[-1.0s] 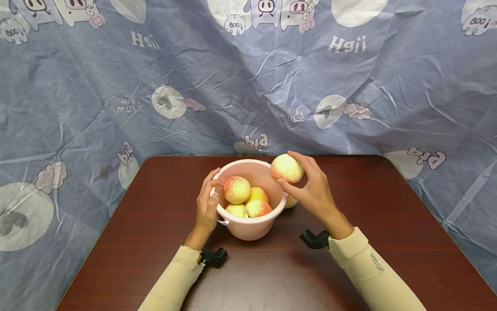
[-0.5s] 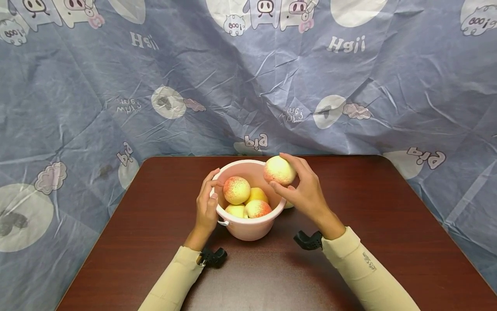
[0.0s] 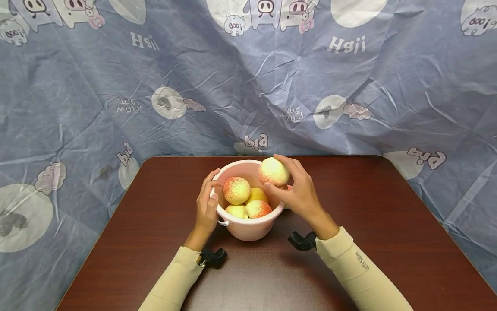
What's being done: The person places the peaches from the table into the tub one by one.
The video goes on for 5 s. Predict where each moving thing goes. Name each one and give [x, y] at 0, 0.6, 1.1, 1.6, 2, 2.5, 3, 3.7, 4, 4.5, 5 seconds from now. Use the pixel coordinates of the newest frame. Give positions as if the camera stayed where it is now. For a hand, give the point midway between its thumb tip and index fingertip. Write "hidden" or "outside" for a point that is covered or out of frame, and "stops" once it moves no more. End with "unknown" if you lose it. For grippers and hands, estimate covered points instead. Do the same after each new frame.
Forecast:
pale yellow peach: [274, 173] [269, 175] [266, 178] [264, 179] [264, 179] [263, 186] stops
right hand: [275, 171] [271, 173] [268, 176] [267, 177] [267, 178] [267, 177] [267, 177] [270, 176] [274, 174] [281, 174] [290, 173]

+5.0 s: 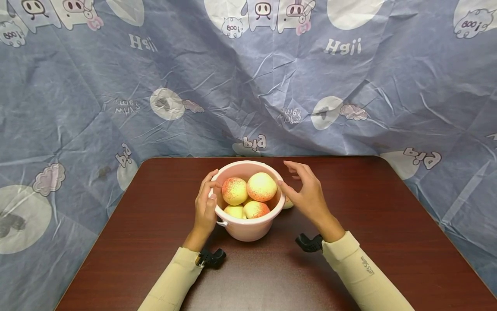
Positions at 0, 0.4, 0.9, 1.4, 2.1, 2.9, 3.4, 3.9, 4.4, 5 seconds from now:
right hand: [287, 173] [292, 175] [295, 176] [296, 177] [295, 181] [293, 189] [291, 192] [289, 193] stops

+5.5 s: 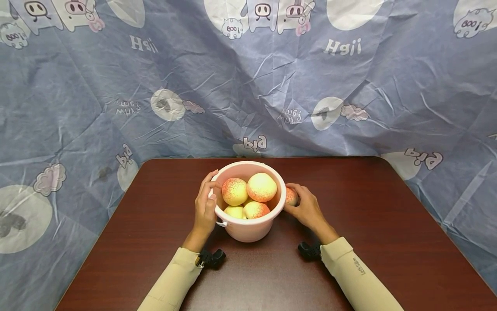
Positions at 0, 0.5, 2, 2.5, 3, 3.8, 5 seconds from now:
red speckled peach: [289, 197] [290, 196] [293, 187] [294, 184] [296, 180] [298, 171] [278, 172]
right hand: [289, 196] [292, 196] [298, 186] [299, 183] [302, 179] [306, 171] [286, 172]

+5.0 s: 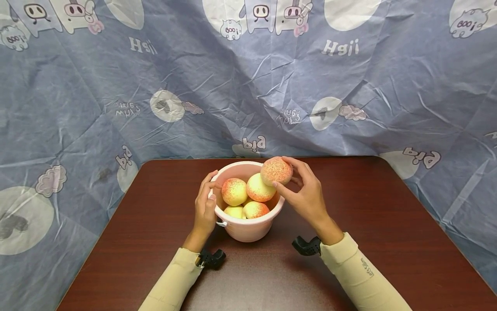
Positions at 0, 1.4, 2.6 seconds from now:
red speckled peach: [276, 172] [252, 178] [240, 190]
right hand: [284, 172] [259, 178] [247, 190]

